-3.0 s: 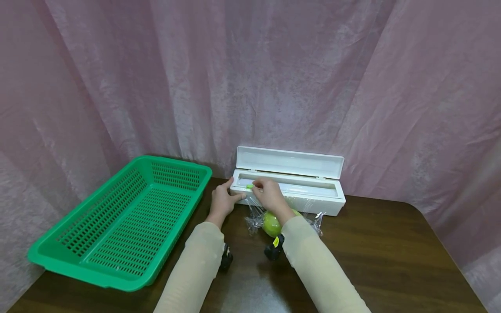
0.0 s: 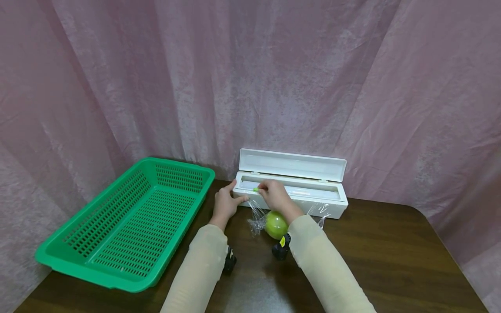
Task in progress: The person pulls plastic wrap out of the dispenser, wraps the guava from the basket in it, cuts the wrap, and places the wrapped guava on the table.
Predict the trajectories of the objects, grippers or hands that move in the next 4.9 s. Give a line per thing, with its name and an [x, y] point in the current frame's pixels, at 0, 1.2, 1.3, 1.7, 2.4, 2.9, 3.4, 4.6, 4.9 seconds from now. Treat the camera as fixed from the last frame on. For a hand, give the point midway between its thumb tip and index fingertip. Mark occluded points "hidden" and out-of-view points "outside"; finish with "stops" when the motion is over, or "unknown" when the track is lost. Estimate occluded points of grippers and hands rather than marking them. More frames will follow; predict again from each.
small green slide cutter: [256, 190] [258, 189] [258, 189] [259, 190] [260, 190] [263, 191] [264, 191] stops
right hand: [255, 190] [257, 190] [257, 190] [258, 190] [259, 190] [262, 191] stops

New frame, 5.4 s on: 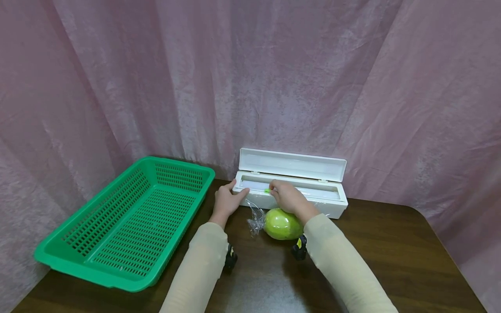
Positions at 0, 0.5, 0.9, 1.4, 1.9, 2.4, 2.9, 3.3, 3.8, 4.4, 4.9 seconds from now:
small green slide cutter: [267, 191] [268, 191] [270, 191] [271, 191] [273, 192] [275, 192] [278, 193] stops

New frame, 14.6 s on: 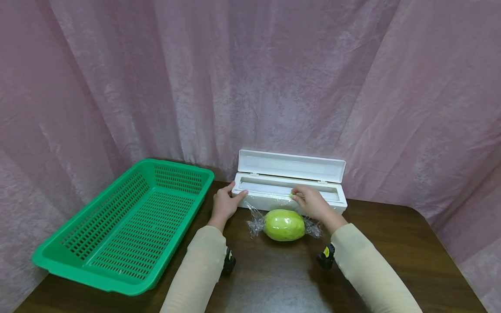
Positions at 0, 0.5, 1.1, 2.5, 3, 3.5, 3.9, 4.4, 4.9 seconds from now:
small green slide cutter: [293, 196] [294, 196] [297, 196] [302, 197] [304, 197] [306, 197] [308, 197] stops
right hand: [288, 196] [289, 196] [292, 197] [298, 197] [299, 198] [303, 198] [303, 198] stops

